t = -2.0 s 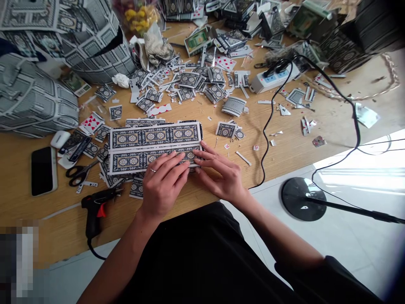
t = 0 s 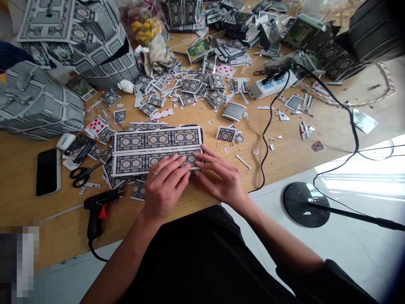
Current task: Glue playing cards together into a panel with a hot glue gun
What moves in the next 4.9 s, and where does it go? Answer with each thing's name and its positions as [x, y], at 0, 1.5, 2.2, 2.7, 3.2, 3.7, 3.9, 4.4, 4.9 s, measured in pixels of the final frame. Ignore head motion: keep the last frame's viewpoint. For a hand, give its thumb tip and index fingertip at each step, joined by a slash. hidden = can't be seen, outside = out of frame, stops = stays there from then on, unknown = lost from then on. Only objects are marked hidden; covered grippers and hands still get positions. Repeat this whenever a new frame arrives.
left hand: [185, 173]/[192, 167] [187, 172]/[191, 167] [184, 173]/[190, 166] [185, 172]/[190, 168] [184, 173]/[189, 168] [184, 172]/[189, 168] [184, 172]/[189, 167] [186, 173]/[190, 166] [185, 184]/[190, 184]

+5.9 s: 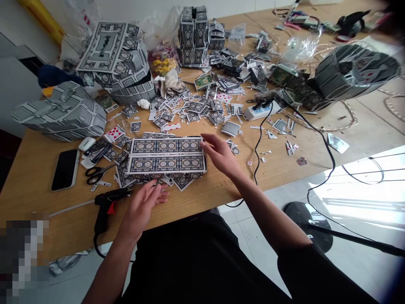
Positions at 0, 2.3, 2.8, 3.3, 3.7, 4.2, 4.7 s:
black hot glue gun with red trigger: [106, 203] [101, 198] [94, 202] [90, 216] [100, 204] [117, 164] [149, 193]
rectangular panel of glued playing cards: [167, 155] [179, 144] stops
left hand: [163, 185]/[158, 179] [115, 203]/[116, 209] [108, 207]/[111, 209] [104, 225]/[114, 226] [107, 214]/[116, 221] [124, 172]/[132, 183] [160, 201]/[161, 210]

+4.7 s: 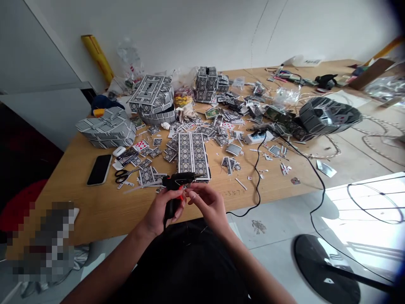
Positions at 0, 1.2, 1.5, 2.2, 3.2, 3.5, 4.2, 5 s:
black hot glue gun with red trigger: [175, 184] [157, 163] [154, 166] [154, 169] [164, 183] stops
left hand: [184, 189]/[182, 200] [163, 169]/[166, 171] [158, 170]/[160, 172] [158, 174]/[162, 176] [171, 183]/[171, 196] [170, 188]/[169, 198] stops
right hand: [189, 193]/[188, 187] [228, 171]/[228, 178] [234, 167]/[231, 173] [234, 164]/[229, 163] [199, 173]/[197, 172] [199, 175]/[193, 170] [196, 181]/[192, 172] [190, 184]/[190, 174]

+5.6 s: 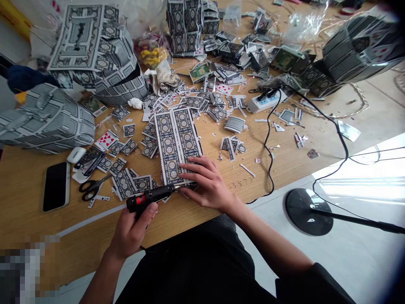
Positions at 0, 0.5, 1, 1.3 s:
black hot glue gun with red trigger: [145, 200] [142, 202] [138, 204] [136, 204]
left hand: [155, 203]/[155, 212] [151, 203]/[151, 218] [147, 206]/[150, 216] [145, 206]/[147, 218]

